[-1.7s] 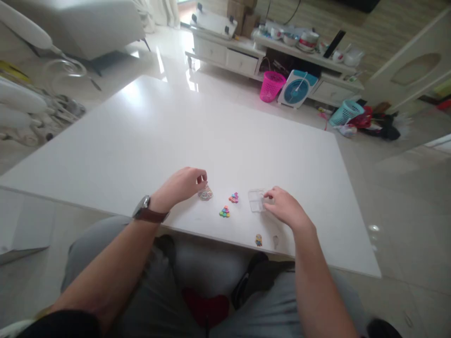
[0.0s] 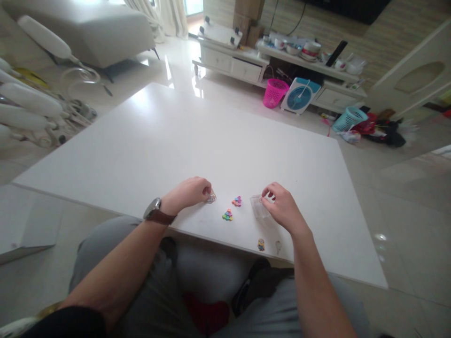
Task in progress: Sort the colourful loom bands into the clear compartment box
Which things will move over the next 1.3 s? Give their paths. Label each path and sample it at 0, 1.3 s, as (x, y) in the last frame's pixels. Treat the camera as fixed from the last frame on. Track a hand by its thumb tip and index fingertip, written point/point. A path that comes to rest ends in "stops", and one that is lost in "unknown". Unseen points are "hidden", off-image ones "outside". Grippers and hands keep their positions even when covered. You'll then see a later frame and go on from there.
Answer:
clear plastic box lid: (263, 206) (284, 203)
left hand: (205, 196)/(208, 197) (249, 210)/(244, 208)
right hand: (265, 198)/(263, 199) (243, 205)/(245, 207)

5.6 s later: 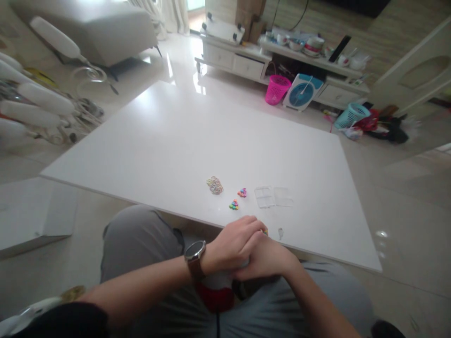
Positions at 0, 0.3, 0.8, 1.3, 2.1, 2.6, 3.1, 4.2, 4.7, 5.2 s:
left hand: (260, 235)/(263, 240) (246, 278)/(235, 285) (244, 285)/(237, 288) (244, 277)/(237, 281) (248, 276)/(240, 282) (237, 287)/(233, 282) (226, 291)/(224, 290) (223, 305)/(224, 300) (223, 298)/(228, 292) unknown
right hand: (233, 274)/(231, 257) (244, 297)/(241, 290) (243, 301)/(242, 293) unknown

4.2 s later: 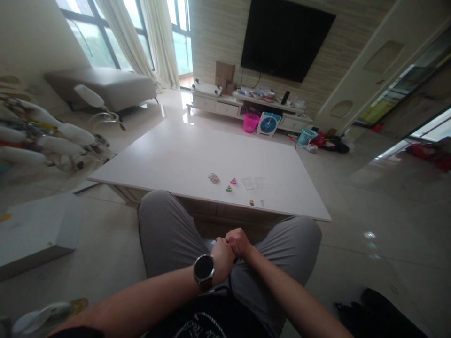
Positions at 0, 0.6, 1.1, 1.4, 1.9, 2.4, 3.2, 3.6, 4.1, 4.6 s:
right hand: (224, 237)/(229, 249) (222, 238)/(227, 247) (222, 241)/(227, 250) (223, 238)/(226, 248) (225, 241)/(226, 251) (223, 246)/(227, 256) (221, 244)/(232, 253) (224, 248)/(232, 258) (227, 230)/(231, 240) (246, 235)/(244, 234)

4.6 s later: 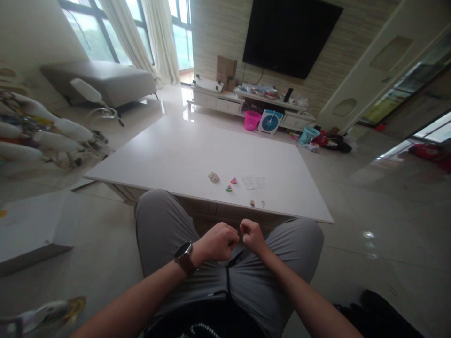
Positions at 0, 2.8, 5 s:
left hand: (226, 247)/(227, 252) (274, 283)/(282, 278) unknown
right hand: (247, 237)/(244, 235) (246, 280)/(243, 287) unknown

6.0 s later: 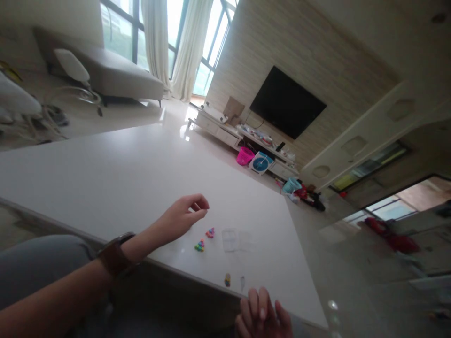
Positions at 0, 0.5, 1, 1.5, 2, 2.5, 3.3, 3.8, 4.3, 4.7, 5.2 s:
clear plastic compartment box: (230, 239) (230, 239) (230, 239) (230, 239) (230, 239) (230, 239) (230, 239) (226, 246) (226, 247) (215, 252) (216, 252)
left hand: (207, 208)/(207, 210) (206, 210)/(207, 211) (206, 226)/(207, 229) (203, 227)/(204, 231) (202, 228)/(204, 230) (202, 230)/(204, 231) (201, 227)/(204, 230) (185, 208)/(186, 208) (195, 220)/(197, 222) (200, 244)/(204, 242) (200, 241)/(204, 249)

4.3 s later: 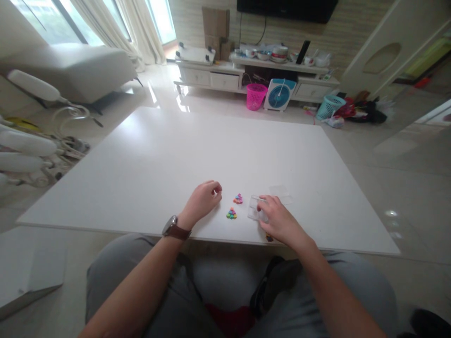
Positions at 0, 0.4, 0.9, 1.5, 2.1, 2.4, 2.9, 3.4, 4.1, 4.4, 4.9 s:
clear plastic compartment box: (259, 207) (249, 216) stops
left hand: (218, 194)/(220, 195) (231, 214)/(235, 210) (231, 211)/(237, 216) (232, 208)/(233, 210) (246, 216)/(245, 210) (247, 217)/(246, 207) (243, 225)/(243, 221) (239, 222)/(242, 224) (240, 222)/(242, 224) (240, 223)/(244, 224) (223, 215)/(228, 213)
right hand: (264, 218)/(258, 213) (256, 226)/(250, 217) (259, 217)/(257, 212) (258, 215)/(257, 212) (248, 219)/(242, 219) (248, 219)/(244, 219) (258, 206)/(257, 210) (259, 209)/(257, 212) (260, 214)/(251, 211) (261, 213)/(253, 210) (263, 209)/(258, 209)

